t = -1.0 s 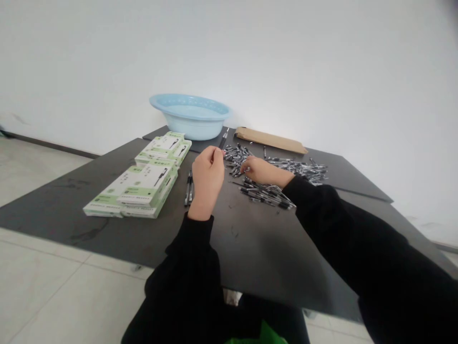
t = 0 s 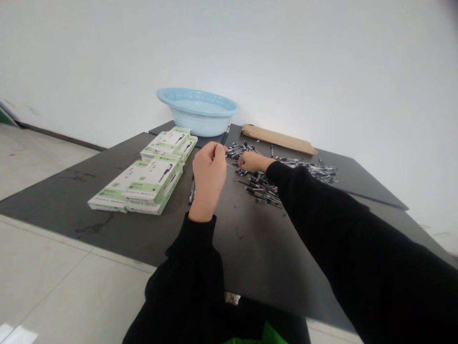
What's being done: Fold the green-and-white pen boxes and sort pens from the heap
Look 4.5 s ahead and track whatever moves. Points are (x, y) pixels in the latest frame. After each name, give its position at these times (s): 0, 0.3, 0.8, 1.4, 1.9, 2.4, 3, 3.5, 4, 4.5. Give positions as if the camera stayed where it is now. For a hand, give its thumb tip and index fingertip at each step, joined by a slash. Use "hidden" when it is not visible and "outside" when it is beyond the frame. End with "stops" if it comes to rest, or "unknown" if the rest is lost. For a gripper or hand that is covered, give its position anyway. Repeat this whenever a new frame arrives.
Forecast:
black and clear gel pen: (225, 138) (227, 137) (229, 138) (231, 138) (235, 141) (275, 181) (284, 197) (287, 198) stops
small metal pen tip: hidden hidden hidden hidden hidden (294, 180) (312, 192) (310, 196) (303, 196) (300, 194)
left hand: (219, 146)/(228, 156) (221, 147)/(229, 157) (223, 149)/(228, 160) (224, 149)/(230, 160) (228, 151)/(235, 161) (273, 183)/(272, 193) (287, 200)/(281, 207) (291, 203)/(286, 210) (286, 198)/(283, 205) (287, 193)/(284, 200)
right hand: (244, 166)/(240, 169) (246, 168)/(240, 169) (244, 172)/(241, 171) (244, 172)/(240, 172) (245, 170)/(241, 174) (294, 182)/(294, 182) (316, 195)/(309, 192) (313, 198)/(306, 197) (307, 198)/(300, 197) (309, 195)/(300, 195)

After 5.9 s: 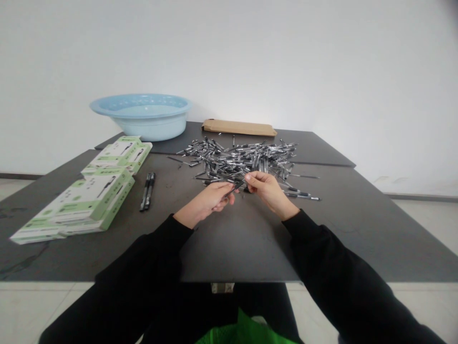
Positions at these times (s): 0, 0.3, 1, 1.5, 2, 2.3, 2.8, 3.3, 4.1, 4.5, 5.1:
black and clear gel pen: (233, 189) (231, 192) (236, 192) (238, 190) (240, 188) (239, 188) (242, 187) (239, 188) (236, 187) (241, 190) (246, 191)
clear pen cap with black clip: (285, 213) (285, 213) (285, 213) (285, 213) (285, 213) (285, 213) (285, 213) (285, 213) (285, 213) (280, 201) (263, 188)
left hand: (235, 183)/(235, 193) (232, 177)/(234, 186) (241, 187)/(243, 197) (238, 188)/(238, 199) (243, 186)/(240, 196) (243, 186)/(240, 197) (245, 187)/(242, 197) (241, 187)/(236, 198) (238, 185)/(239, 194) (244, 191)/(242, 200) (242, 195)/(243, 205)
right hand: (245, 176)/(246, 182) (245, 176)/(246, 181) (248, 172)/(250, 181) (248, 175)/(246, 177) (250, 173)/(250, 179) (249, 172)/(251, 181) (251, 172)/(252, 180) (250, 172)/(253, 183) (290, 206)/(284, 204) (283, 203)/(278, 203) (266, 187)/(264, 185)

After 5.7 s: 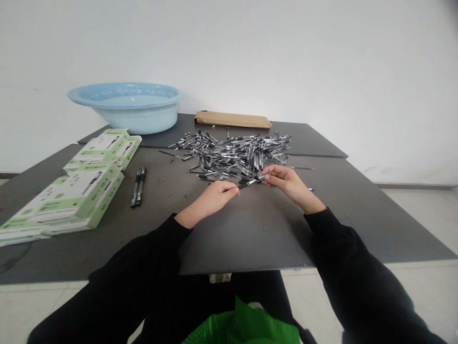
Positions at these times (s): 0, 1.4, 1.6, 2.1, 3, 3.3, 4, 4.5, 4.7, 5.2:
black and clear gel pen: (244, 185) (244, 191) (244, 190) (235, 181) (165, 195) (156, 180) (149, 176) (148, 176) (150, 174) (151, 177)
clear pen cap with black clip: (260, 179) (255, 187) (255, 186) hidden hidden hidden hidden hidden hidden hidden
left hand: (239, 190)/(239, 200) (240, 195)/(234, 204) (240, 193)/(235, 203) (237, 183)/(238, 191) (132, 186)/(140, 177) (146, 190)/(147, 178) (152, 193)/(146, 179) (153, 193)/(148, 179) (153, 193)/(149, 180) (153, 191)/(147, 176)
right hand: (262, 177)/(262, 176) (255, 189)/(254, 187) (254, 188)/(253, 186) (239, 175)/(239, 181) (163, 186)/(164, 194) (153, 177)/(155, 185) (149, 178)/(146, 183) (147, 177)/(145, 182) (147, 176)/(147, 171) (156, 172)/(157, 162)

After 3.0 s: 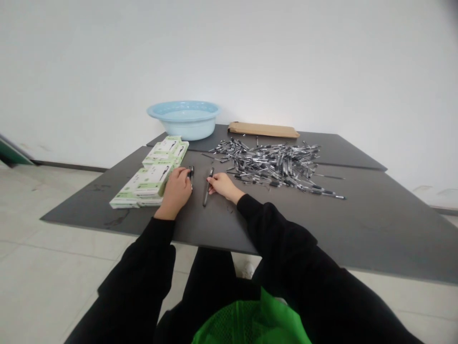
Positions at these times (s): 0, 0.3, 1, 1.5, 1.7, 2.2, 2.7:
black and clear gel pen: (208, 187) (201, 175) (196, 172) (195, 171) (196, 170) (197, 173) hidden
left hand: (188, 177)/(192, 171) (195, 182)/(195, 173) (199, 185)/(194, 174) (199, 185)/(195, 174) (199, 185)/(196, 174) (200, 183)/(195, 171) (213, 188)/(214, 172)
right hand: (207, 180)/(209, 186) (199, 173)/(201, 178) (195, 173)/(194, 177) (194, 172)/(193, 176) (194, 172)/(194, 167) (201, 169)/(202, 161) (213, 171)/(210, 168)

